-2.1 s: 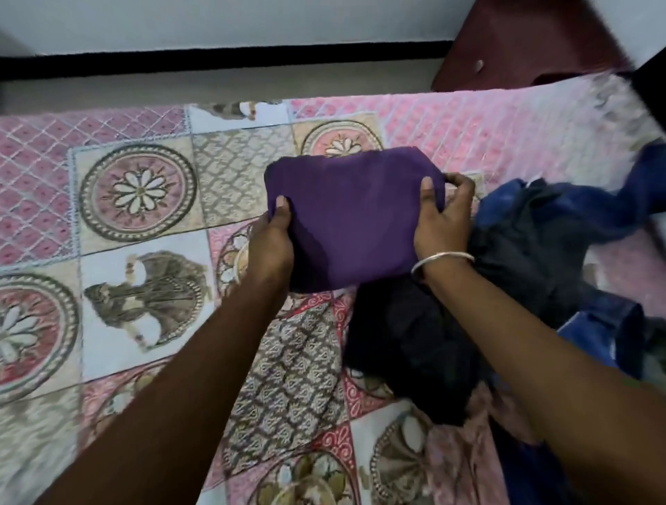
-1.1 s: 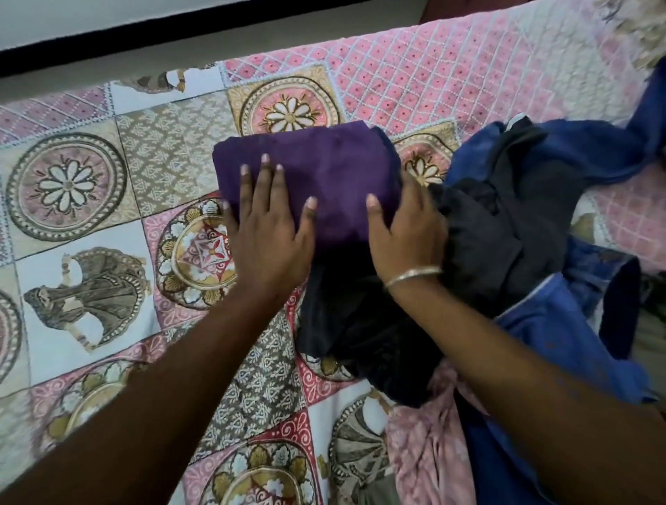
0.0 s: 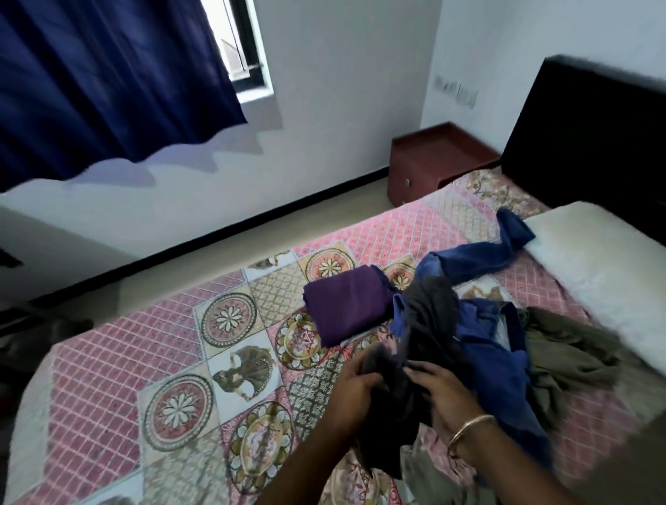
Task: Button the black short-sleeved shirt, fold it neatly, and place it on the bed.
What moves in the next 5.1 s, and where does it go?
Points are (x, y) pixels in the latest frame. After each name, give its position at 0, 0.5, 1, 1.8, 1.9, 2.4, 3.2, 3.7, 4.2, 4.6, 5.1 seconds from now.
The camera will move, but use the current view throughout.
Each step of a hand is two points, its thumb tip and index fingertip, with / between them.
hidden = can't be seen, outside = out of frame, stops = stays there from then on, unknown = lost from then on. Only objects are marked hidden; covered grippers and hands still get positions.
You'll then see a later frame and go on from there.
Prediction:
black short-sleeved polo shirt: (411, 364) (246, 484) outside outside outside outside outside outside outside outside outside
left hand: (387, 390)/(394, 362) outside/(138, 479) outside outside unknown
right hand: (402, 376)/(396, 369) (200, 449)/(160, 450) outside outside outside unknown

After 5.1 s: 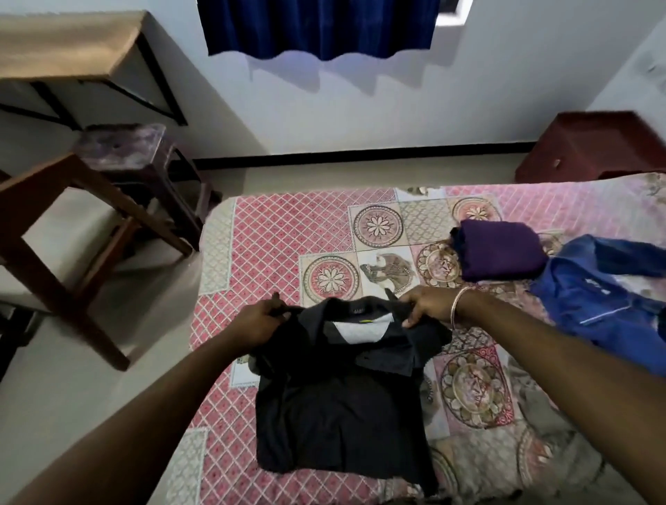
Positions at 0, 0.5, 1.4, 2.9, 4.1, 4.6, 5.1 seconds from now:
black short-sleeved polo shirt: (343, 396) (336, 342) (330, 346) (326, 353) stops
left hand: (289, 314)/(290, 309) (287, 276)/(285, 271) (323, 300)/(322, 296) (325, 298)/(329, 297) (325, 294)/(328, 298) (330, 298)/(329, 298) (321, 301)/(325, 305)
right hand: (408, 328)/(400, 324) (355, 264)/(349, 260) (331, 301)/(337, 305) (331, 301)/(331, 300) (330, 302)/(332, 301) (333, 299)/(333, 301) (335, 299)/(335, 303)

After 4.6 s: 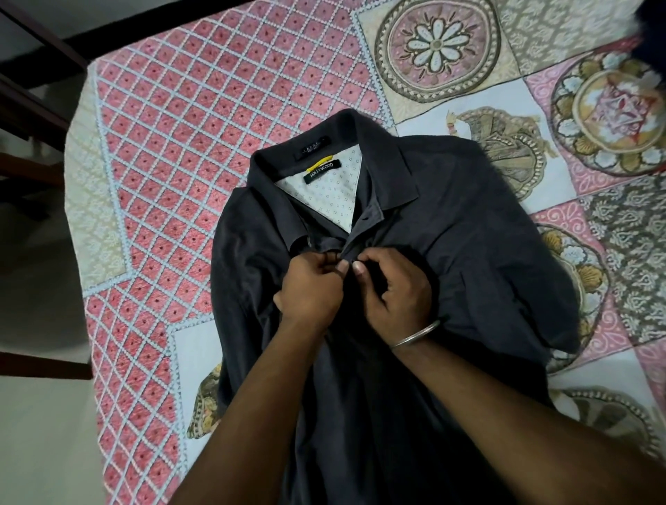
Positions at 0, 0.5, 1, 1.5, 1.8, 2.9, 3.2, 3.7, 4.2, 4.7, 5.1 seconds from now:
black short-sleeved polo shirt: (369, 390) (369, 396) (368, 391) (375, 375) (379, 368) (373, 366) (372, 364) (374, 360) stops
left hand: (355, 255)/(352, 251) (335, 262)/(346, 268) (320, 248)/(319, 243) (328, 220)/(325, 205) (329, 219)/(326, 210) (326, 217)/(330, 214) (333, 221)/(329, 213) (327, 215)/(330, 212) (325, 214)/(323, 207) (336, 208)/(328, 212) (323, 210)/(318, 218)
right hand: (363, 257)/(362, 259) (367, 254)/(368, 261) (371, 253)/(369, 251) (390, 236)/(385, 208) (372, 212)/(359, 203) (337, 208)/(336, 205) (338, 208)/(336, 205) (343, 204)/(342, 198) (345, 202)/(345, 172) (358, 209)/(351, 186) (352, 204)/(351, 187)

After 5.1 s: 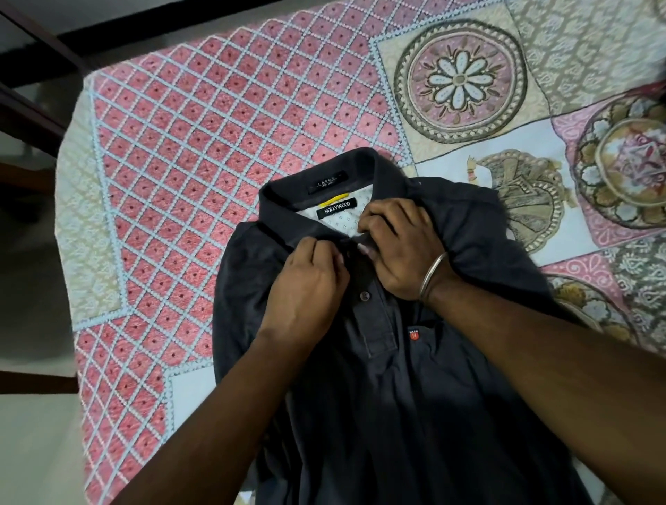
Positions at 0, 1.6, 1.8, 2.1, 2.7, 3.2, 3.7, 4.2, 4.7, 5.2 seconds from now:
black short-sleeved polo shirt: (390, 416) hidden hidden hidden hidden hidden outside (374, 421) (382, 428) (377, 423)

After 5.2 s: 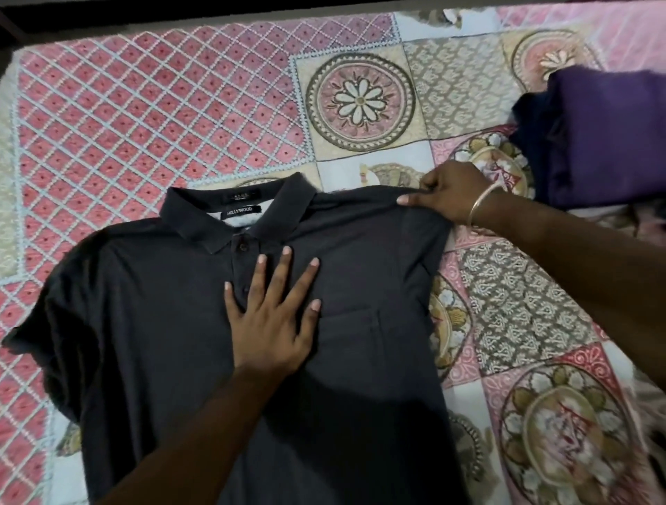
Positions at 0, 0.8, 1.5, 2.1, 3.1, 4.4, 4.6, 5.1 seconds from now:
black short-sleeved polo shirt: (255, 385) (266, 394) (269, 387) (280, 398) (314, 435) (357, 457) (327, 436) (297, 410)
left hand: (314, 304)/(309, 264) (313, 302)/(306, 263) (311, 302)/(307, 263) (335, 305)/(340, 268) (448, 282)/(435, 241) (456, 419)/(431, 363) (362, 491)/(349, 436) (349, 504)/(329, 446)
right hand: (396, 199)/(436, 206) (422, 221)/(435, 236) (452, 206)/(472, 197) (493, 240)/(498, 246) (485, 347)/(498, 359) outside outside (434, 481)/(458, 428)

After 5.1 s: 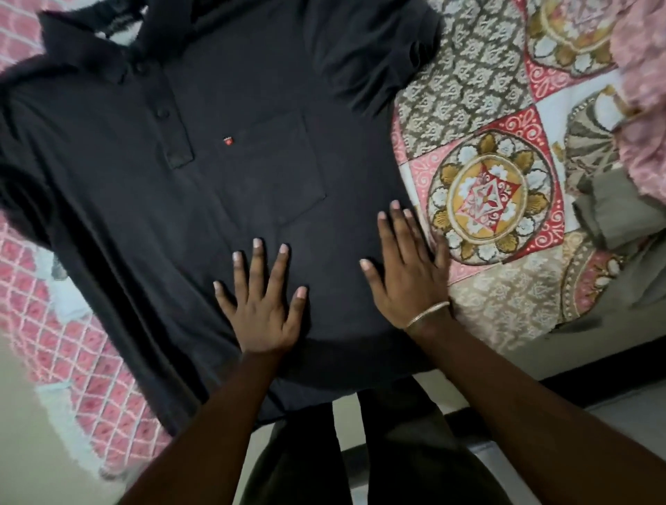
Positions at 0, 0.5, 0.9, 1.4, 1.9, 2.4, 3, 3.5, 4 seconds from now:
black short-sleeved polo shirt: (234, 213) (226, 213) (208, 215) (204, 218) (206, 219) (211, 221) (201, 217) (206, 221) (221, 226)
left hand: (298, 283)/(277, 247) (152, 361)/(131, 365) (143, 391)/(153, 380) (144, 443)/(156, 441) (173, 452)/(167, 454) (183, 473)/(193, 466) (111, 351)/(99, 355) (66, 275)/(68, 281) (20, 260)/(33, 266)
right hand: (368, 254)/(390, 212) (231, 293)/(236, 243) (236, 294)/(240, 244) (239, 291)/(241, 244) (238, 291)/(241, 244) (237, 292)/(241, 244) (239, 292)/(243, 243) (227, 300)/(240, 244) (145, 213)/(149, 157)

